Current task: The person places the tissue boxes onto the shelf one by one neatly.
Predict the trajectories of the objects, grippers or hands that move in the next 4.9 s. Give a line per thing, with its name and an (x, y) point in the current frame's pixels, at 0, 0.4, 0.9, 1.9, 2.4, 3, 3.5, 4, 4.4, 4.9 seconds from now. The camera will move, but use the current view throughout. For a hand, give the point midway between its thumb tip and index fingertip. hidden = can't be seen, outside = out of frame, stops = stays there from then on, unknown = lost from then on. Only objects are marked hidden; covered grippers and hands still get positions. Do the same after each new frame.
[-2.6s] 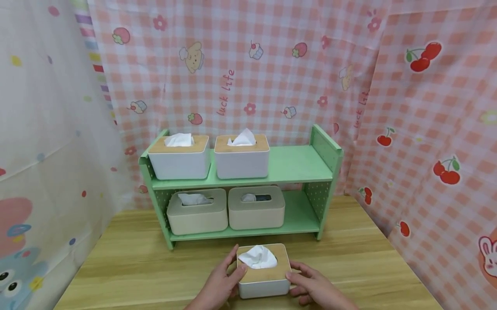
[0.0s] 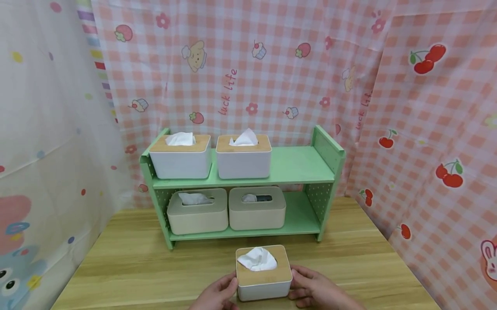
white tissue box with wooden lid: (263, 272) (263, 269) (262, 261) (262, 255) (262, 254) (263, 252) (264, 250) (266, 245) (269, 240) (276, 231)
left hand: (238, 269) (236, 266) (234, 260) (232, 254) (232, 253) (233, 252) (234, 250) (236, 245) (238, 240) (245, 232)
right hand: (287, 264) (286, 263) (285, 260) (285, 254) (286, 254) (287, 252) (289, 249) (291, 246) (294, 241) (301, 235)

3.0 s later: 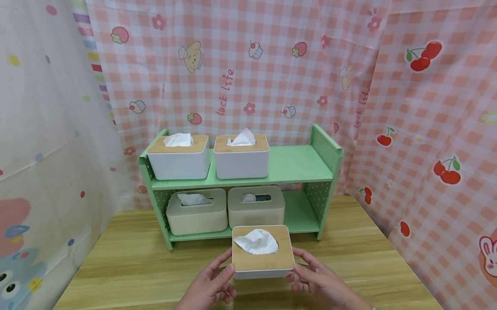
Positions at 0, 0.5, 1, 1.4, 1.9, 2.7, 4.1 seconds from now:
white tissue box with wooden lid: (262, 251) (263, 250) (266, 245) (268, 239) (275, 231) (300, 208) (312, 169)
left hand: (232, 252) (233, 250) (235, 245) (237, 240) (243, 231) (266, 208) (279, 168)
right hand: (286, 251) (288, 248) (290, 245) (293, 240) (300, 235) (323, 216) (331, 182)

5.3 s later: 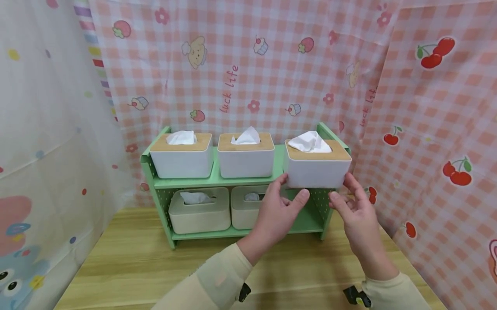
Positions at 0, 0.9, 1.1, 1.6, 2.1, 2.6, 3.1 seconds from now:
white tissue box with wooden lid: (316, 162) (315, 158) (314, 157) (313, 155) (312, 154) stops
right hand: (333, 181) (327, 179) (326, 179) (323, 178) (320, 179) (316, 180) (314, 181)

